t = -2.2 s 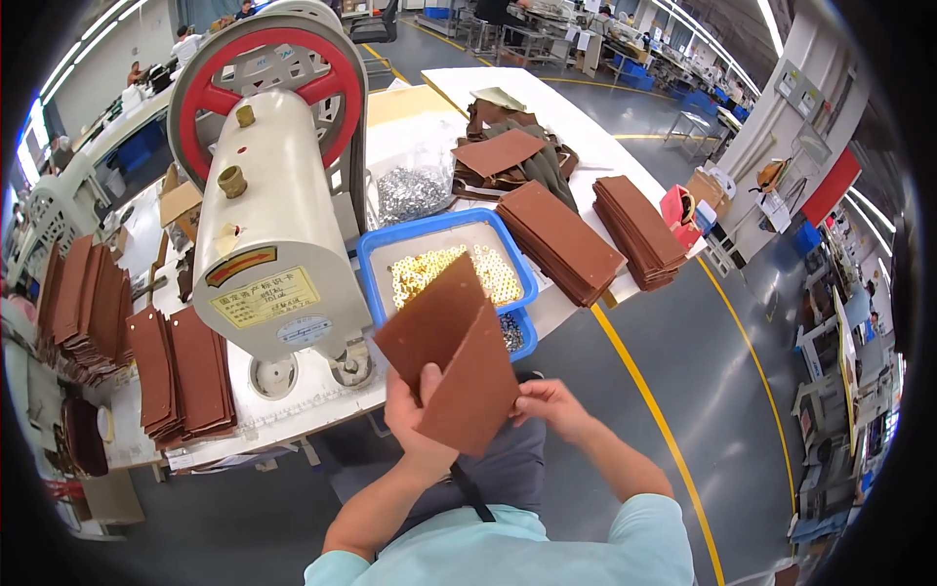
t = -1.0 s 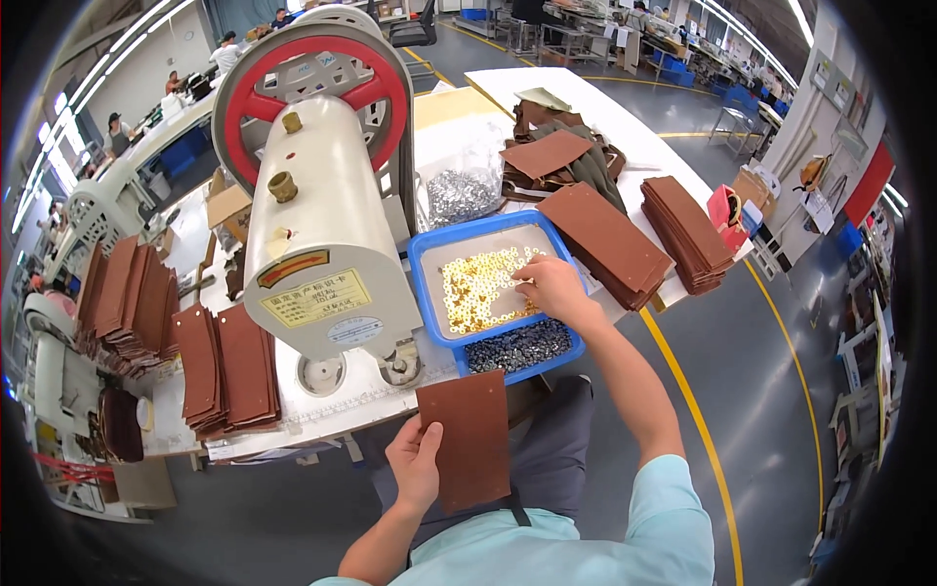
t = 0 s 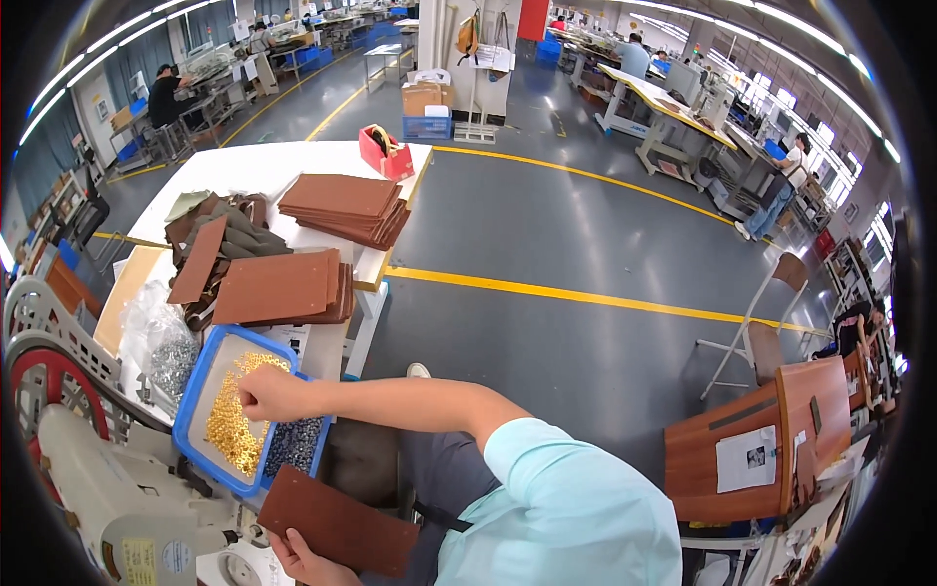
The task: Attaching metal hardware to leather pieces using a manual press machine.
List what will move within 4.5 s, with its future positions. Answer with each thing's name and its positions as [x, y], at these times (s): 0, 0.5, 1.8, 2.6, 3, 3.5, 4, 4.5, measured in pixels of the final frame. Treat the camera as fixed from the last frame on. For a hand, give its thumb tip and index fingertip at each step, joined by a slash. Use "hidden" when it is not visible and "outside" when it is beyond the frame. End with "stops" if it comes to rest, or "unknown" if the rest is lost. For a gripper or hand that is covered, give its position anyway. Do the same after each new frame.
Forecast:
brown leather piece: [337, 524] [367, 536] [364, 528] [367, 503] [350, 523] [340, 541] [343, 548] [374, 524]
left hand: [289, 528]/[273, 518] [289, 518]/[287, 506] [332, 513]/[325, 497] [357, 520]/[345, 511] [369, 534]/[359, 534] [385, 532]/[379, 531] [384, 535]/[378, 534] [378, 524]/[365, 526]
right hand: [252, 416]/[255, 412] [310, 518]/[304, 513] [347, 502]/[338, 500] [322, 416]/[313, 409] [314, 420]/[310, 417] [376, 520]/[372, 521] [376, 523]/[374, 523] [371, 518]/[365, 517]

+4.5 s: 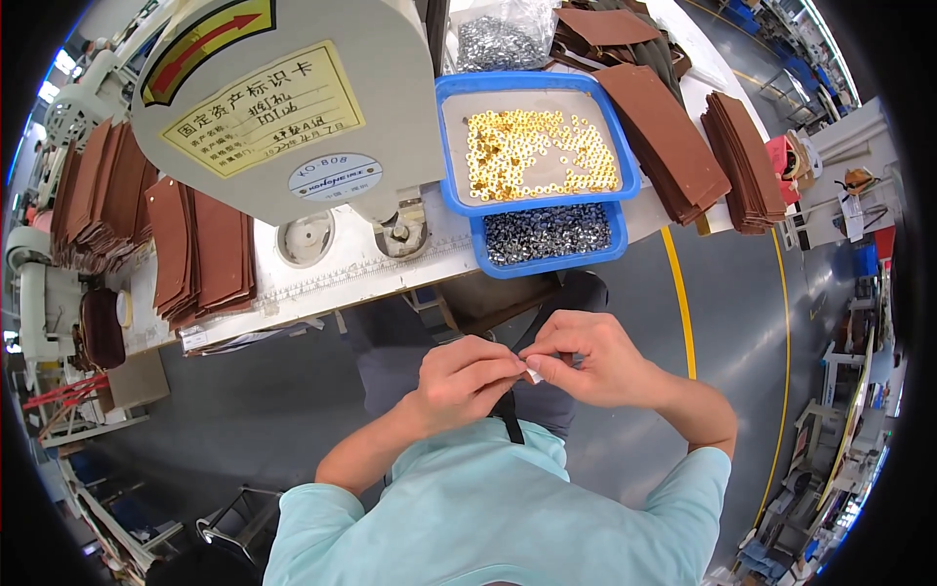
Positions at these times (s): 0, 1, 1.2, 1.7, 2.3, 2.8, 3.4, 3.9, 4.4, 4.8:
brown leather piece: [524, 372] [509, 358] [503, 341] [488, 334] [497, 351] [492, 341] [499, 316] [505, 322] [504, 351] [501, 350]
left hand: [515, 371]/[520, 367] [535, 384]/[526, 322] [516, 355]/[506, 304] [467, 331]/[477, 301] [477, 341]/[490, 300] [495, 345]/[501, 314] [488, 352]/[493, 349] [494, 364]/[503, 361] stops
right hand: [534, 368]/[527, 360] [517, 363]/[517, 352] [518, 340]/[517, 315] [561, 163]/[561, 157] [504, 313]/[506, 306] [510, 322]/[513, 301] [544, 238]/[539, 230] [549, 258]/[545, 247] [527, 350]/[522, 346] [517, 357]/[512, 355]

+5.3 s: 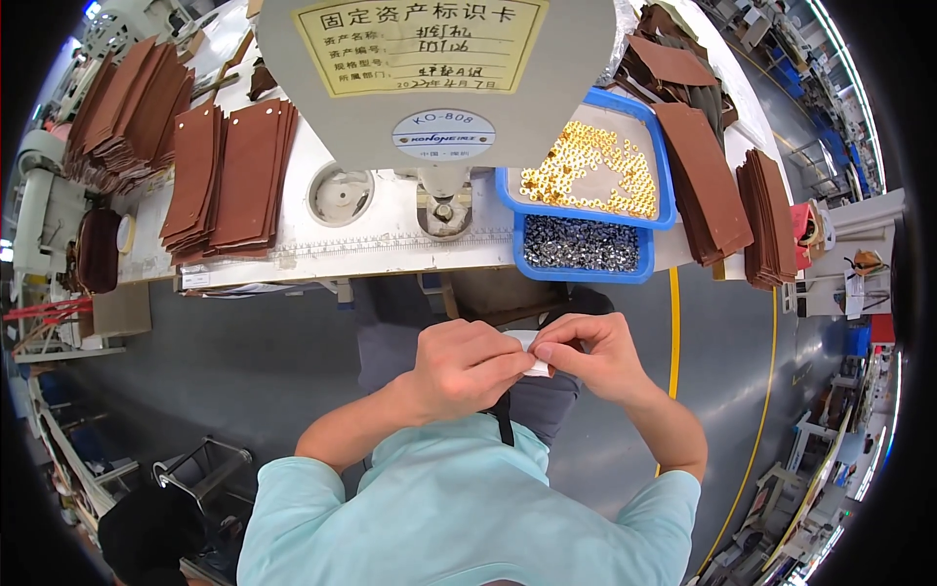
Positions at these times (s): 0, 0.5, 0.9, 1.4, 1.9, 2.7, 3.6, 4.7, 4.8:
brown leather piece: [524, 347] [529, 351] [504, 348] [514, 353] [508, 344] [513, 346] [513, 336] [532, 336] [535, 337]
left hand: [517, 362]/[526, 359] [512, 356]/[521, 347] [496, 352]/[500, 343] [518, 377]/[521, 343] [465, 340]/[465, 317] [504, 319]/[514, 305] [505, 296]/[522, 292] [514, 332]/[521, 312] [516, 332]/[522, 313]
right hand: [542, 351]/[535, 349] [536, 366]/[535, 343] [513, 364]/[515, 345] [511, 366]/[519, 347] [562, 349]/[561, 316] [591, 171]/[593, 165] [549, 289]/[548, 288] [551, 286]/[546, 271] [561, 256]/[556, 242]

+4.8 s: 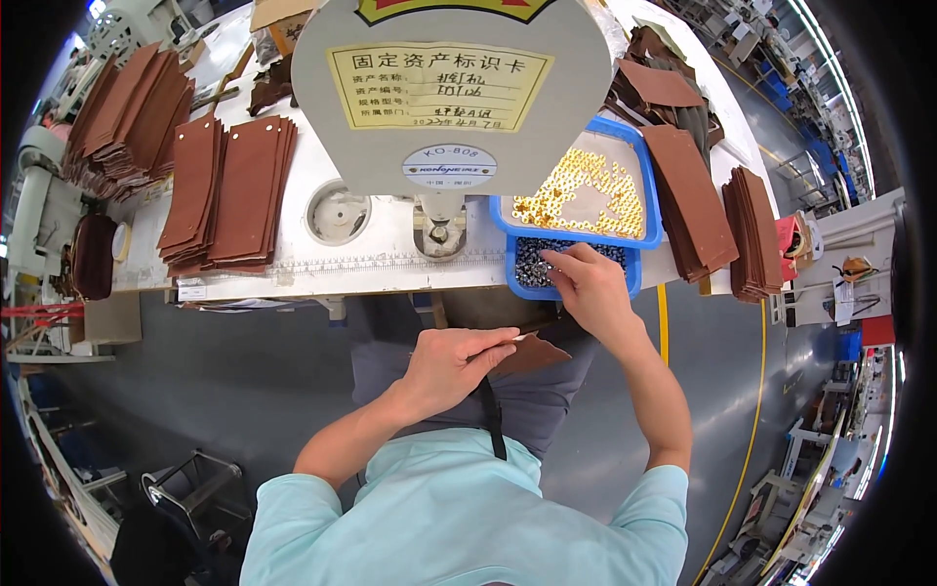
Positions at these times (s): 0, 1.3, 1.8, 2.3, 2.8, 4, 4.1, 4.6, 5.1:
brown leather piece: [527, 355] [525, 387] [500, 370] [477, 346] [547, 387] [499, 342] [488, 333] [481, 345] [503, 368]
left hand: [509, 350]/[514, 332] [498, 385]/[514, 378] [502, 389]/[514, 384] [500, 383]/[507, 375] [520, 392]/[526, 380] [483, 350]/[490, 310] [475, 343]/[484, 311] [456, 323]/[460, 288] [484, 357]/[506, 315]
right hand: [552, 277]/[547, 263] [534, 377]/[528, 374] [526, 381]/[521, 379] [528, 382]/[522, 374] [527, 402]/[531, 379] [616, 199]/[618, 190] [613, 193]/[614, 189] [618, 213]/[623, 204] [518, 337]/[524, 321]

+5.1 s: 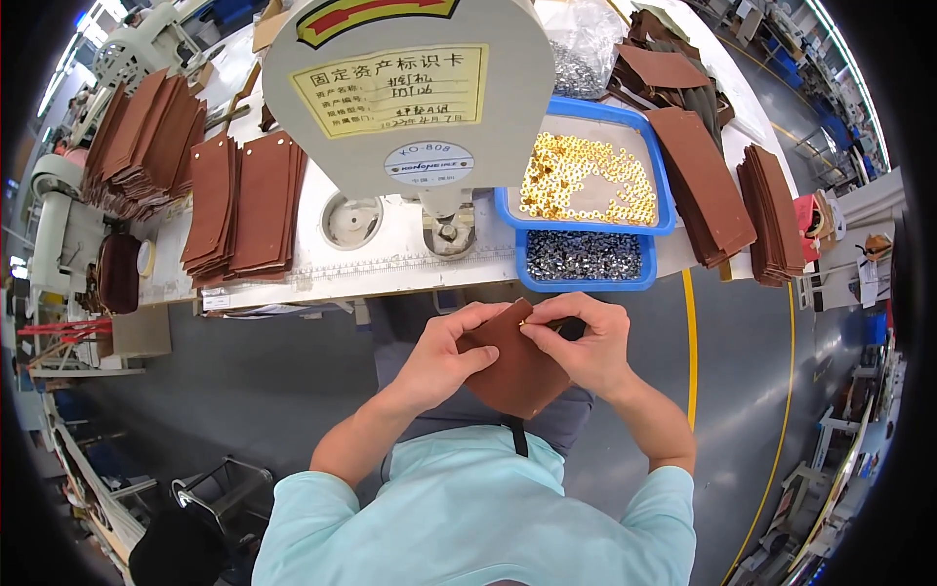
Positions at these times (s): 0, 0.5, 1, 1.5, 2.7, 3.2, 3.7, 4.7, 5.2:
brown leather piece: [515, 363] [529, 344] [522, 336] [525, 343] [500, 349] [522, 383] [517, 382] [467, 324] [201, 232]
left hand: [497, 353]/[517, 310] [508, 354]/[519, 340] [506, 372]/[514, 372] [516, 386]/[516, 386] [511, 386]/[510, 384] [514, 383]/[520, 379] [539, 396]/[533, 358] [446, 353]/[455, 341] [185, 239]/[182, 212]
right hand: [530, 331]/[535, 314] [560, 288]/[556, 274] [572, 259]/[570, 255] [578, 257]/[580, 246] [532, 377]/[529, 368] [529, 391]/[530, 372] [548, 369]/[534, 365] [565, 272]/[557, 270] [504, 359]/[492, 327]

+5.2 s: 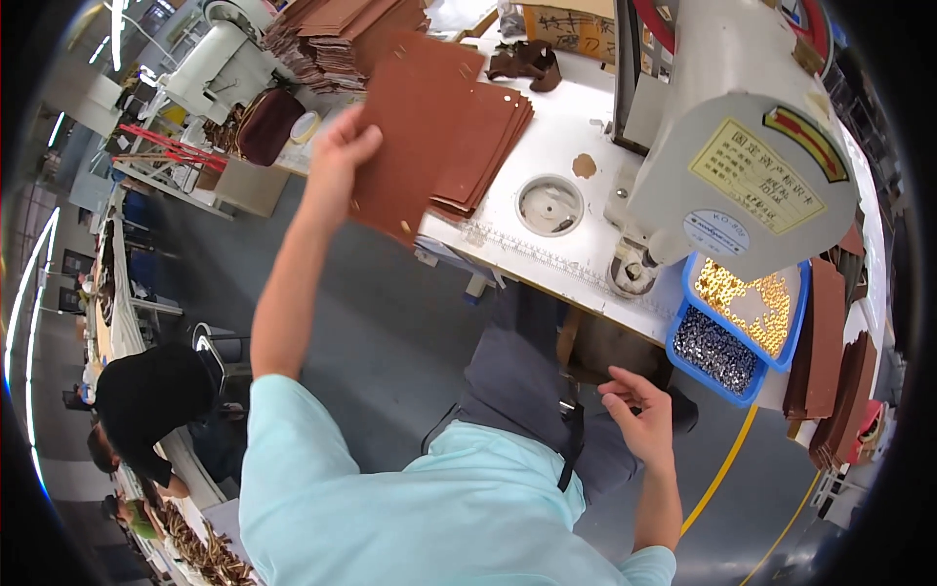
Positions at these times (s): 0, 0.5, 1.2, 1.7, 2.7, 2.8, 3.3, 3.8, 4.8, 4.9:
brown leather piece: [414, 135] [450, 117] [519, 256] [477, 147] [490, 137] stops
brown leather piece: [483, 144] [476, 139] [467, 134] [320, 34] [623, 429] [623, 429] [618, 407] [636, 408] [643, 396] [643, 394]
left hand: [383, 131]/[389, 106] [425, 94]/[424, 80] [471, 200]/[462, 185] [294, 35]/[289, 31] [594, 410]/[606, 399] [599, 408]/[607, 397] [599, 389]/[602, 376] [621, 383]/[631, 370] [609, 416]/[619, 413] [607, 416]/[616, 417]
right hand: [606, 400]/[612, 367] [601, 402]/[605, 376] [561, 274]/[558, 241] [531, 153]/[528, 137] [724, 290]/[726, 281] [722, 288]/[724, 282] [747, 296]/[749, 289] [668, 388]/[673, 379] [701, 348]/[702, 339] [704, 346]/[705, 339]

